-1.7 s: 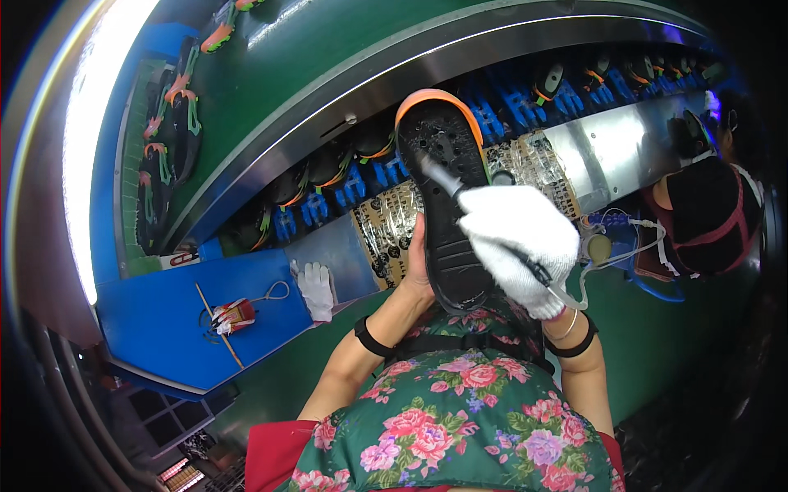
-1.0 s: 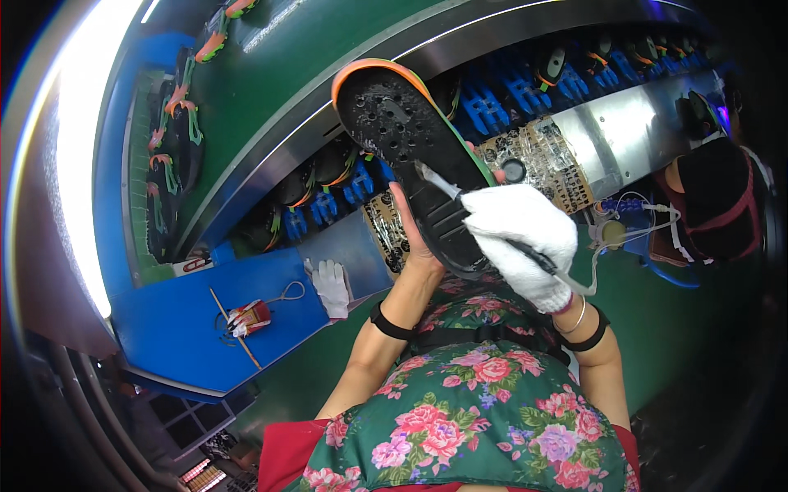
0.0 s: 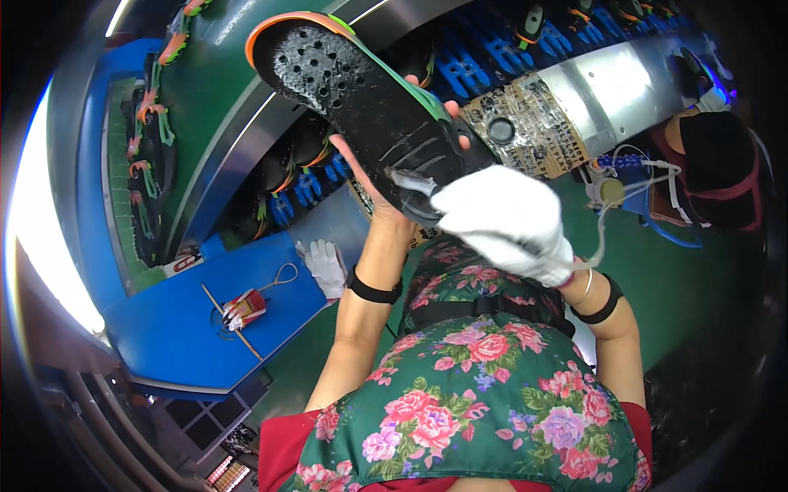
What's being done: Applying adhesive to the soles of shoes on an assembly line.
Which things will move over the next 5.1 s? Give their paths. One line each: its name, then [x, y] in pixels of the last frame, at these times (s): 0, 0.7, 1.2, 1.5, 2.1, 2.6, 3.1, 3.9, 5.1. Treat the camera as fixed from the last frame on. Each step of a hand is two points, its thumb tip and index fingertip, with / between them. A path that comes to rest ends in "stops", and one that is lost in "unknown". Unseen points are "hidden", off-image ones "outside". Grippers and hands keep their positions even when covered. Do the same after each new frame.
glue brush with feed tube: [456, 204] [462, 224] [466, 243] [460, 246] [470, 105] [489, 150] [517, 188] [569, 160] [459, 134]
black sole with orange and green trim: [367, 117] [415, 115] [478, 112] [467, 106] [438, 140] hidden hidden hidden hidden
black sole with orange and green trim: hidden hidden hidden hidden hidden hidden hidden [292, 110] [459, 189]
left hand: [320, 136]/[409, 76] [342, 125]/[449, 91] [390, 118]/[445, 110] [387, 116]/[441, 104] [393, 149]/[462, 136] [162, 185]/[185, 120] [183, 135]/[197, 95] [183, 177]/[173, 159] [386, 192]/[466, 155]
right hand: [461, 232]/[451, 225] [469, 248]/[449, 242] [476, 276]/[451, 277] [469, 270]/[460, 264] [478, 130]/[463, 123] [490, 158]/[483, 141] [510, 196]/[504, 181] [570, 166]/[568, 146] [469, 178]/[447, 157]

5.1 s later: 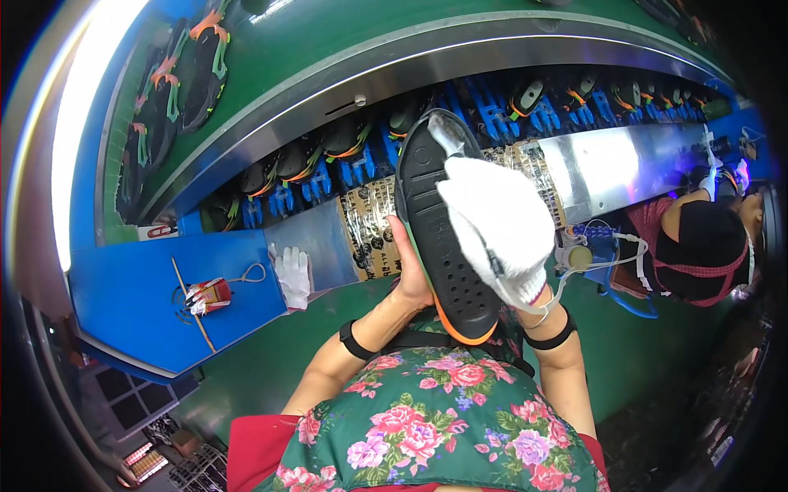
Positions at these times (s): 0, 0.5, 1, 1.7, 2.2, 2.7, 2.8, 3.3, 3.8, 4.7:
glue brush with feed tube: [465, 178] [426, 231] [448, 225] [458, 249] [449, 283] [454, 272] [455, 277] [461, 270] stops
black sole with orange and green trim: [446, 228] [435, 215] [420, 220] [419, 204] [405, 186] [389, 165] [387, 163] [386, 148] [388, 140] [407, 149]
left hand: [383, 215]/[457, 200] [377, 217]/[444, 203] [363, 216]/[432, 202] [352, 200]/[446, 192] [339, 188]/[449, 186] [315, 186]/[432, 171] [312, 186]/[430, 167] [303, 176]/[430, 154] [303, 166]/[427, 141] [318, 160]/[439, 138]
right hand: [464, 216]/[453, 195] [450, 256]/[438, 235] [447, 260]/[432, 236] [456, 278]/[441, 264] [455, 297]/[445, 286] [457, 292]/[447, 284] [461, 290]/[455, 282] [464, 283]/[464, 275] [459, 291]/[453, 282] [469, 286]/[469, 278]

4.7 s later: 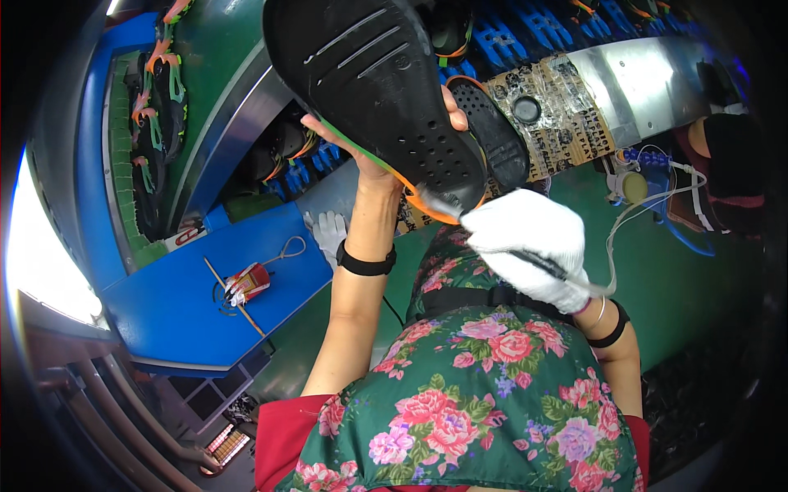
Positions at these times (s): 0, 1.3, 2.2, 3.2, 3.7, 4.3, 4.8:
glue brush with feed tube: [483, 230] [532, 162] [532, 150] [503, 134] [502, 163] [483, 214] [493, 220]
black sole with orange and green trim: [382, 98] [475, 148] [483, 123] [478, 121] [442, 98] [411, 77] [403, 71]
left hand: [287, 140]/[418, 75] [436, 130]/[483, 132] [411, 146]/[501, 122] [430, 145]/[500, 129] [388, 127]/[476, 82] [365, 102]/[459, 47] [348, 101]/[452, 37]
right hand: [490, 248]/[486, 241] [535, 178]/[531, 165] [532, 195]/[525, 180] [511, 178]/[491, 160] [508, 192]/[501, 181] [490, 237]/[478, 229] [491, 251]/[484, 244]

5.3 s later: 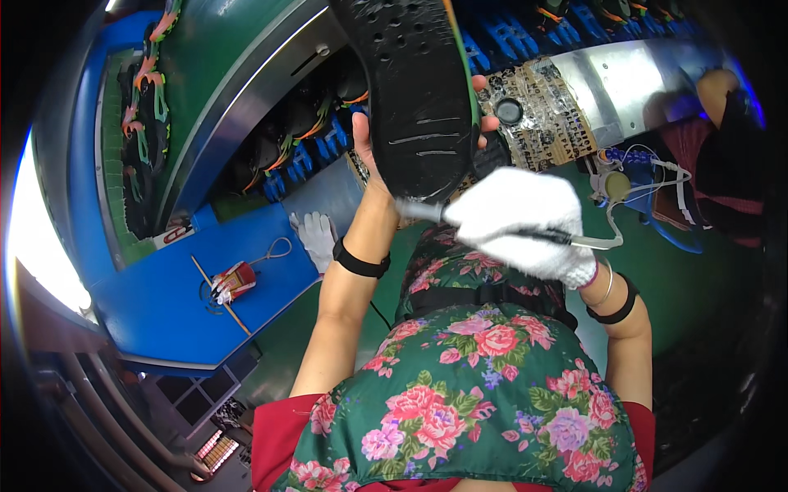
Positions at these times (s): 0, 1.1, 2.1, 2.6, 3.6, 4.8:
glue brush with feed tube: [474, 221] [493, 128] [500, 158] [549, 147] [465, 147] [408, 185]
black sole with orange and green trim: [416, 86] [456, 121] hidden hidden hidden hidden
black sole with orange and green trim: hidden hidden hidden [271, 9] [432, 183] [434, 153]
left hand: [336, 110]/[449, 62] [399, 129]/[466, 120] outside [206, 79]/[183, 77] [362, 170]/[460, 155] [390, 173]/[457, 153]
right hand: [474, 245]/[470, 238] [497, 141]/[487, 131] [505, 160]/[500, 139] [553, 153]/[552, 134] [470, 167]/[462, 141] [433, 221]/[401, 199]

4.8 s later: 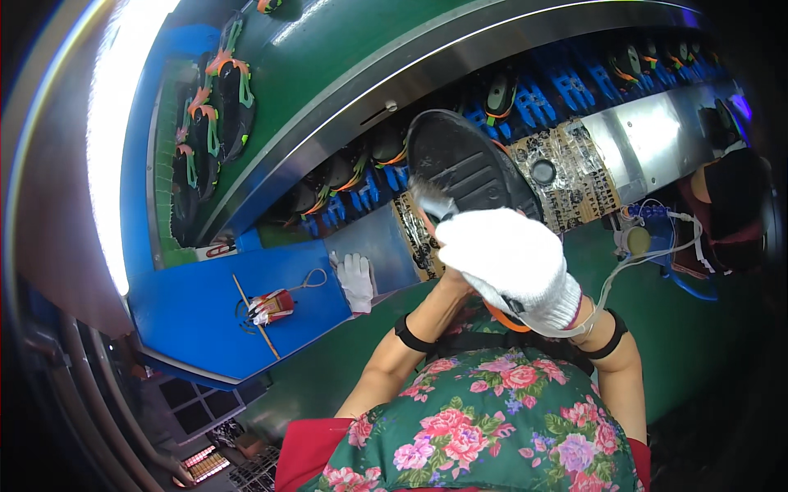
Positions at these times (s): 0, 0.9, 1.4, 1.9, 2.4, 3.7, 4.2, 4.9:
glue brush with feed tube: [458, 236] [491, 242] [484, 269] [489, 267] [500, 263] [518, 265] [518, 275] [511, 281]
black sole with orange and green trim: [474, 209] [448, 200] [428, 184] [414, 169] [396, 162] [420, 152] [430, 156] [456, 150]
left hand: [436, 224]/[494, 210] [375, 206]/[468, 173] [364, 199]/[467, 169] [340, 198]/[448, 149] [330, 197]/[437, 142] [335, 180]/[454, 135] [339, 175]/[472, 149] [352, 152]/[486, 137]
right hand: [476, 268]/[452, 247] [493, 270]/[477, 260] [488, 292]/[477, 283] [494, 288]/[490, 282] [500, 280]/[499, 271] [521, 278]/[520, 269] [517, 284]/[516, 277] [510, 302]/[502, 298]

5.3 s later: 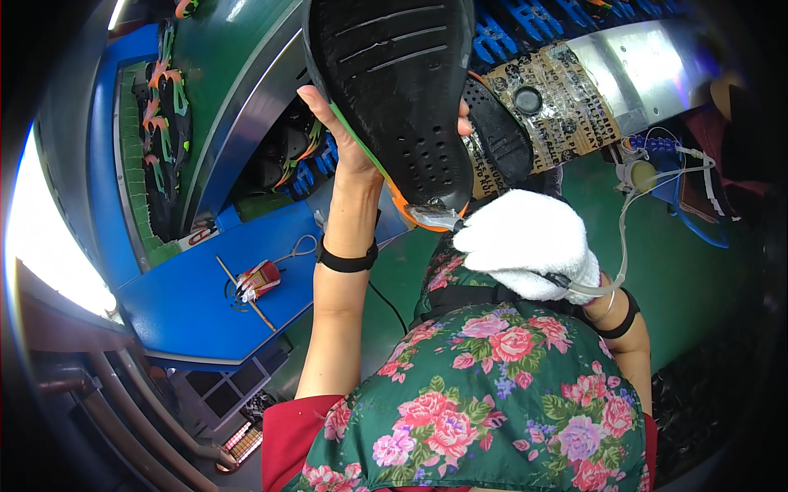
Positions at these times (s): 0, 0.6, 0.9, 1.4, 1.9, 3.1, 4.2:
glue brush with feed tube: [480, 237] [479, 224] [471, 254] [481, 249] [501, 185] [454, 167] [468, 186]
black sole with orange and green trim: [400, 89] [443, 105] [461, 121] [462, 142] [469, 162] [453, 126] [372, 95]
left hand: [277, 106]/[435, 58] [307, 86]/[466, 60] [369, 68]/[485, 91] [401, 75]/[486, 112] [458, 175]/[481, 158] [409, 158]/[484, 135] [330, 123]/[442, 54]
right hand: [483, 263]/[469, 261] [495, 248]/[482, 238] [489, 276]/[466, 272] [483, 263]/[484, 260] [504, 200]/[491, 193] [480, 200]/[455, 187] [473, 220]/[454, 213]

